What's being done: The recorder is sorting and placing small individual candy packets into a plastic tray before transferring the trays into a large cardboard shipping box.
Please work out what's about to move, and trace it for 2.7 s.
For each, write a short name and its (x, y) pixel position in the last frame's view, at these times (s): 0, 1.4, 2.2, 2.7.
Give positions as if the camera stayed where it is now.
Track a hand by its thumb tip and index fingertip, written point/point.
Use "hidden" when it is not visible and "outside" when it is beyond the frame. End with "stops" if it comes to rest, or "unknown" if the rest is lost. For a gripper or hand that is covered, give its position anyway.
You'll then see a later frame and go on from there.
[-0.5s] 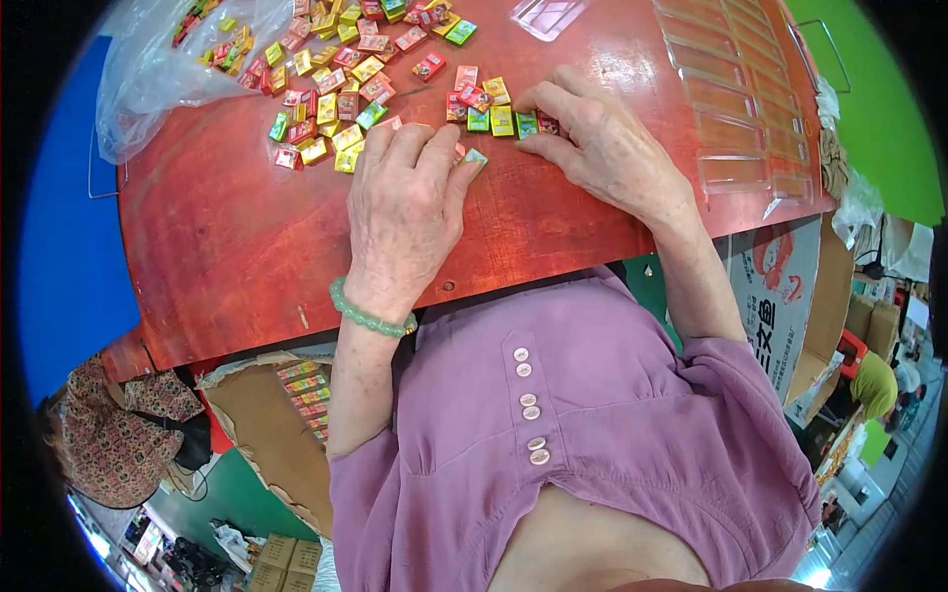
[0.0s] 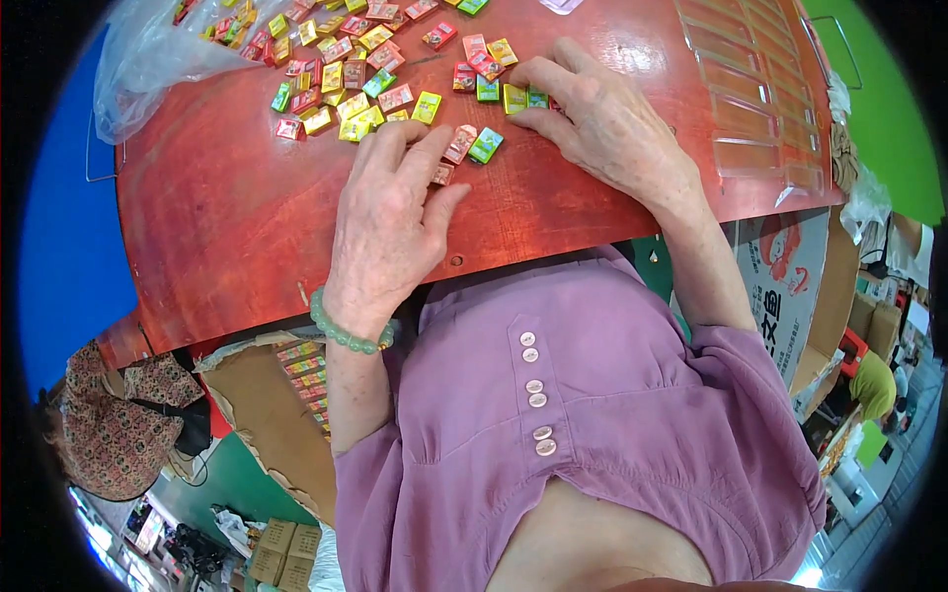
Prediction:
yellow candy packet: (515, 99) (522, 148) (513, 155) (496, 173)
green and blue candy packet: (486, 145) (486, 145) (490, 164) (473, 180)
green and blue candy packet: (538, 99) (544, 150) (536, 153) (515, 166)
pink candy packet: (461, 144) (474, 155) (475, 172) hidden
left hand: (454, 193)/(450, 130) (471, 174)/(466, 125) (486, 188)/(483, 133) (470, 201)/(465, 163)
right hand: (523, 117)/(522, 80) (528, 171)/(521, 122) (518, 177)/(499, 127) (522, 186)/(511, 146)

